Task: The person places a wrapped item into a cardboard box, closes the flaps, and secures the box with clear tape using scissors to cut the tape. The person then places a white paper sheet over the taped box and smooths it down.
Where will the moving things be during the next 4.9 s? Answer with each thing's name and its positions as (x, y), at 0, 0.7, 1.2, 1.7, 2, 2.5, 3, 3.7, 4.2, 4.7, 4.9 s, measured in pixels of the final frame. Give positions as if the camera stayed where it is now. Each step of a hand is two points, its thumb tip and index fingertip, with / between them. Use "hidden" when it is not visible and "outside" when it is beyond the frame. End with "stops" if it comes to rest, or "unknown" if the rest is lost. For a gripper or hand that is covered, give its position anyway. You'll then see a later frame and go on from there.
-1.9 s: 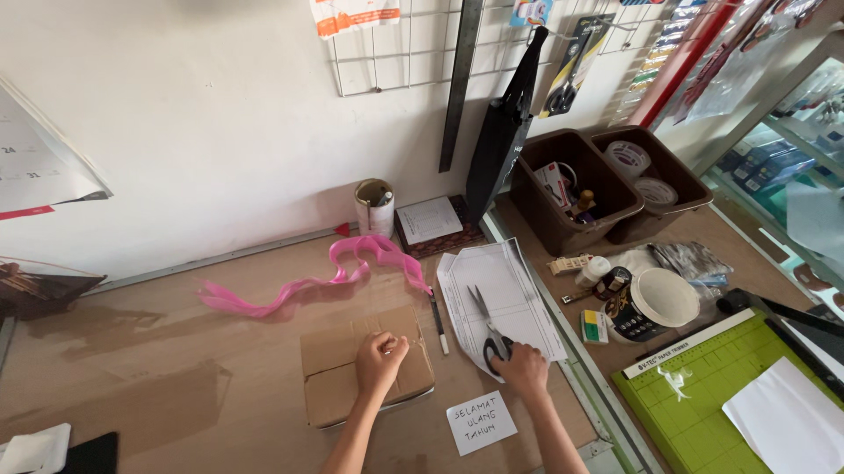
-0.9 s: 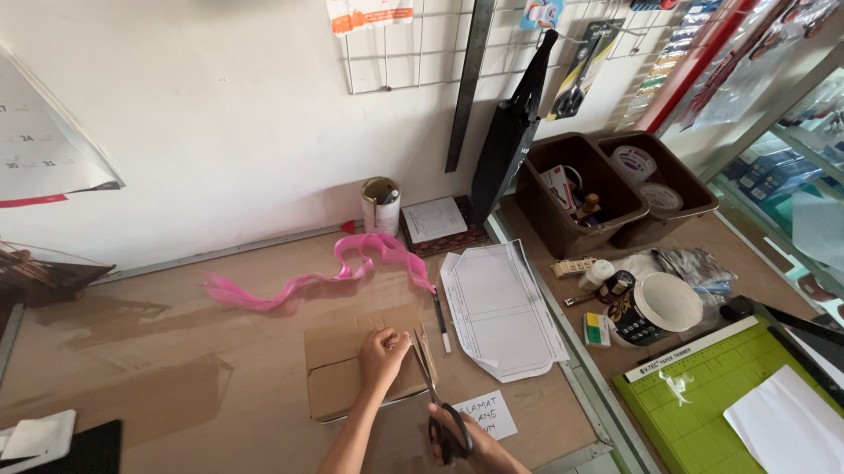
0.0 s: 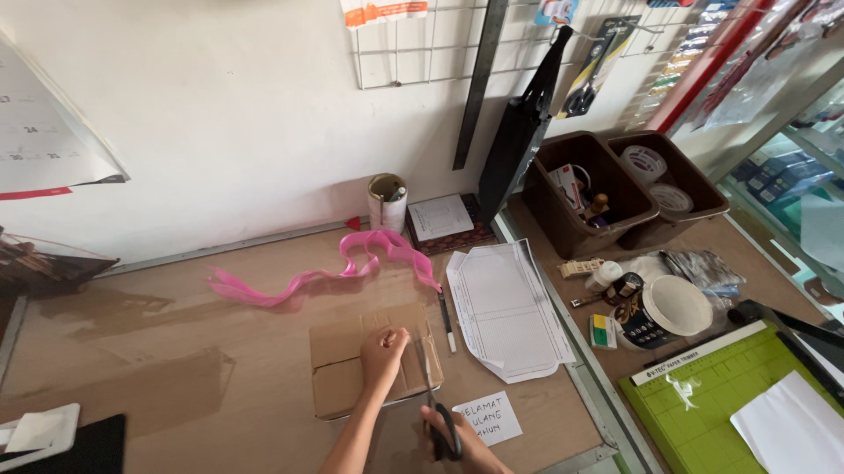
black-handled scissors: (433, 400) (445, 326) (432, 315) (439, 319) (406, 337) stops
small roll of clear tape: (389, 338) (389, 335) (388, 336) (391, 342) (380, 348) (373, 359) (375, 374) (328, 394) (285, 385) (280, 379) (280, 376)
left hand: (404, 332)/(391, 346) (400, 325)/(394, 344) (401, 327)/(396, 345) (381, 337)/(383, 353) (369, 348)/(383, 349) (372, 366)/(374, 363) (380, 386)/(377, 382) (335, 399)/(330, 403) (297, 368)/(287, 385) (296, 367)/(292, 377) (297, 367)/(291, 379)
right hand: (425, 409)/(430, 434) (425, 338)/(437, 338) (414, 340)/(436, 334) (429, 337)/(450, 329) (414, 361)/(432, 338) (404, 359)/(410, 345) (395, 378)/(389, 360) (357, 383)/(361, 381) (336, 359)/(344, 356) stops

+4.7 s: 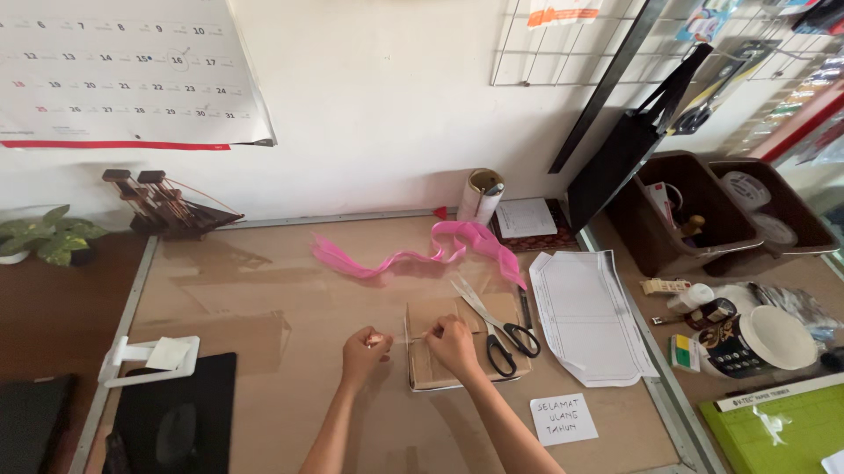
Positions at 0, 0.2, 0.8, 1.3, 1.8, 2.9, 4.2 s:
black-handled scissors: (492, 327) (492, 327) (492, 327) (492, 327) (492, 327) (492, 325) (411, 420)
right hand: (426, 334)/(435, 335) (426, 334)/(435, 334) (425, 335)/(435, 335) (426, 336)/(436, 324) (410, 337)/(434, 319) (508, 354)/(524, 333) (405, 424)/(402, 443)

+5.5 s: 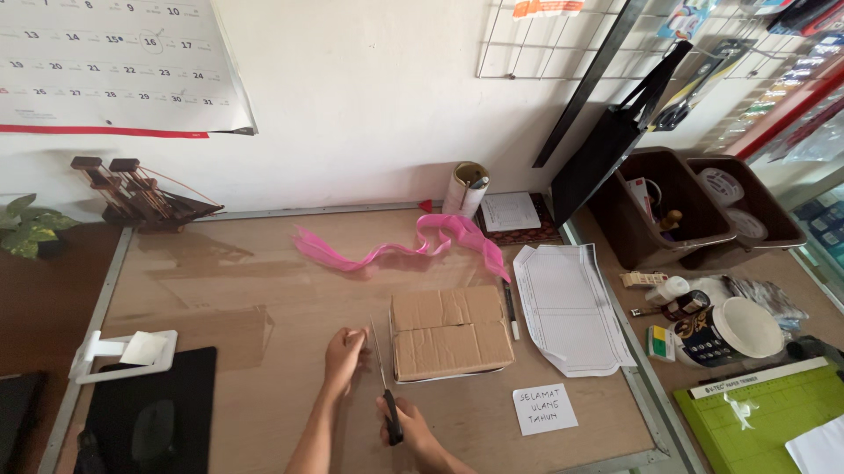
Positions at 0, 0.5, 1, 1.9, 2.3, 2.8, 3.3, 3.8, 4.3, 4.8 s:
black-handled scissors: (386, 390) (449, 372) (526, 333) (545, 341) (560, 342) (608, 339) stops
small roll of clear tape: (355, 340) (367, 343) (377, 322) (515, 333) (541, 330) (554, 316) (548, 315) (544, 321) (516, 322) (512, 327)
left hand: (364, 330)/(364, 339) (383, 338)/(377, 342) (400, 317)/(384, 322) (505, 335)/(520, 336) (534, 339)/(545, 328) (552, 328)/(556, 317) (549, 329)/(552, 318) (547, 336)/(538, 334) (526, 327)/(506, 333) (524, 332)/(505, 336)
right hand: (382, 398)/(383, 413) (444, 376)/(445, 368) (526, 355)/(548, 348) (547, 362)/(568, 352) (559, 349)/(565, 336) (561, 326)/(556, 309) (557, 328)/(554, 318) (560, 323)/(563, 316) (555, 309)/(558, 304) (563, 296)/(568, 293)

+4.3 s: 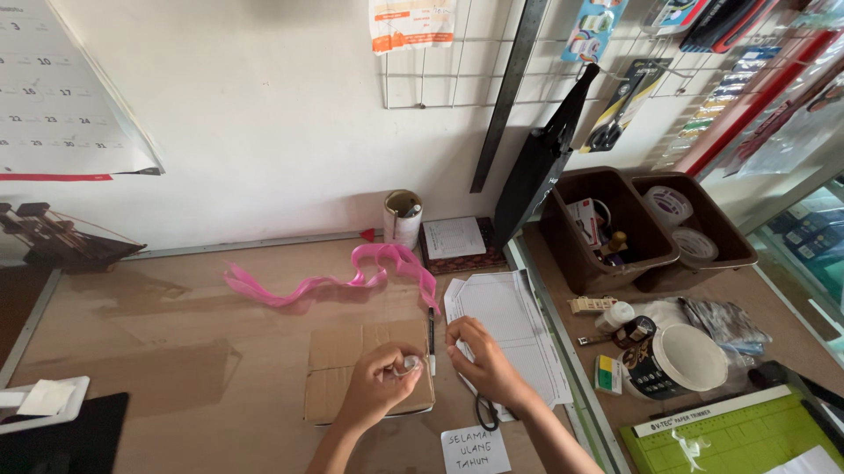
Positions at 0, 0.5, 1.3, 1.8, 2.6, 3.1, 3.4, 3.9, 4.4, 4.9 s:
small roll of clear tape: (410, 366) (409, 370) (403, 386) (416, 393) (411, 410) (426, 412) (427, 413) (406, 404) (386, 409) (387, 428)
left hand: (419, 371)/(399, 377) (419, 376)/(403, 380) (421, 398)/(411, 383) (433, 411)/(446, 359) (420, 420)/(449, 360) (440, 405)/(457, 348) (441, 404)/(456, 348) (415, 397)/(435, 328) (396, 399)/(413, 322) (395, 419)/(419, 323)
right hand: (450, 350)/(454, 345) (461, 336)/(466, 333) (468, 334)/(474, 330) (465, 348)/(471, 342) (457, 359)/(467, 340) (491, 407)/(505, 395) (484, 409)/(508, 397) (507, 404)/(503, 396) (507, 437)/(505, 424) (504, 428)/(517, 398)

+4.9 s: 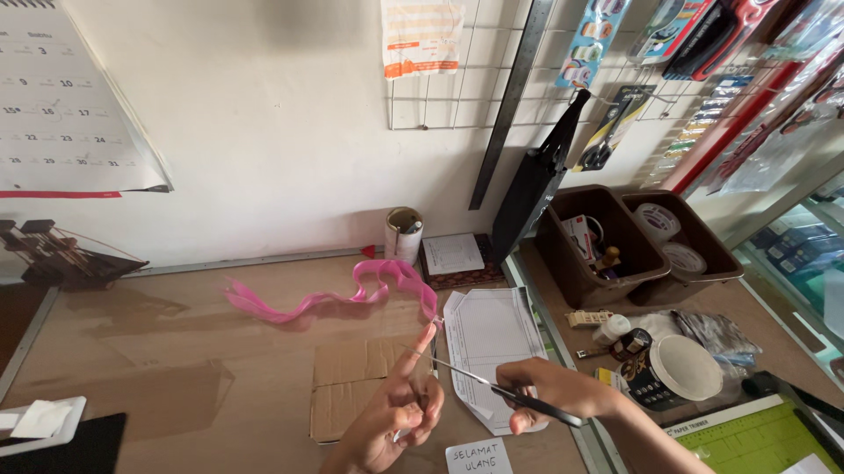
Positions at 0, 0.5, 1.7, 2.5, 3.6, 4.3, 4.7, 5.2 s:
black-handled scissors: (502, 391) (497, 386) (477, 294) (490, 296) (468, 332) (494, 290) (470, 278) (493, 273)
small roll of clear tape: (402, 429) (401, 428) (412, 423) (396, 309) (397, 277) (406, 317) (428, 348) (421, 349)
left hand: (412, 418)/(430, 330) (412, 414)/(427, 328) (419, 422)/(438, 341) (417, 307)/(379, 270) (411, 268)/(372, 240) (424, 317)/(397, 264) (445, 352)/(430, 289) (441, 342)/(438, 332)
right hand: (514, 429)/(524, 403) (505, 420)/(529, 399) (455, 342)/(465, 318) (448, 343)/(458, 323) (412, 361)/(430, 349) (455, 326)/(467, 308) (444, 321)/(453, 301) (463, 309)/(476, 289)

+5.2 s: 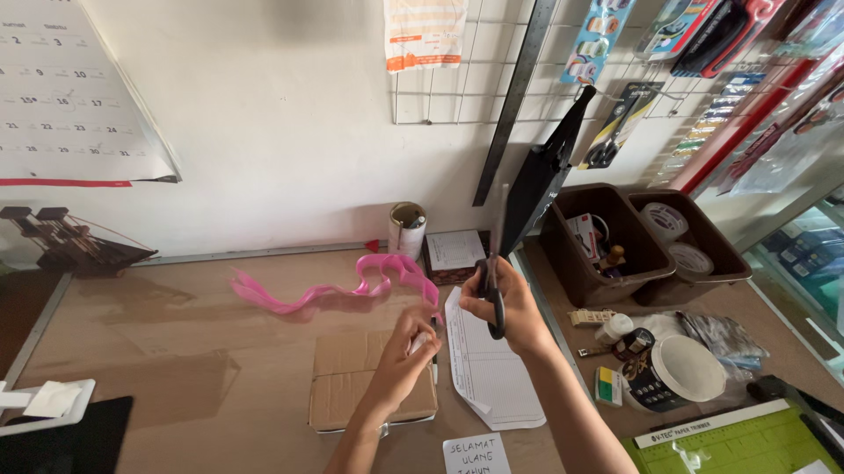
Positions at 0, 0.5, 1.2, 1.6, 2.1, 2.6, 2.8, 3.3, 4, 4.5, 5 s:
black-handled scissors: (493, 269) (482, 284) (494, 367) (490, 365) (485, 363) (485, 368) (483, 365) (474, 283) (467, 308) (451, 322) (489, 301)
small roll of clear tape: (421, 344) (425, 351) (407, 349) (412, 351) (411, 351) (409, 353) (410, 352) (423, 373) (402, 296) (401, 291) (406, 309)
left hand: (440, 337)/(438, 327) (434, 353)/(453, 309) (412, 341)/(424, 294) (416, 347)/(431, 301) (414, 348)/(430, 302) (413, 352)/(427, 300) (414, 353)/(427, 300) (421, 379)/(453, 326) (418, 296)/(404, 263) (419, 289)/(401, 255) (424, 310)/(403, 262)
right hand: (462, 304)/(476, 285) (457, 303)/(473, 288) (488, 393)/(512, 385) (482, 391)/(508, 384) (480, 391)/(510, 384) (481, 396)/(508, 390) (480, 399)/(495, 387) (453, 323)/(469, 303) (425, 359)/(438, 332) (402, 360)/(428, 339) (443, 332)/(464, 315)

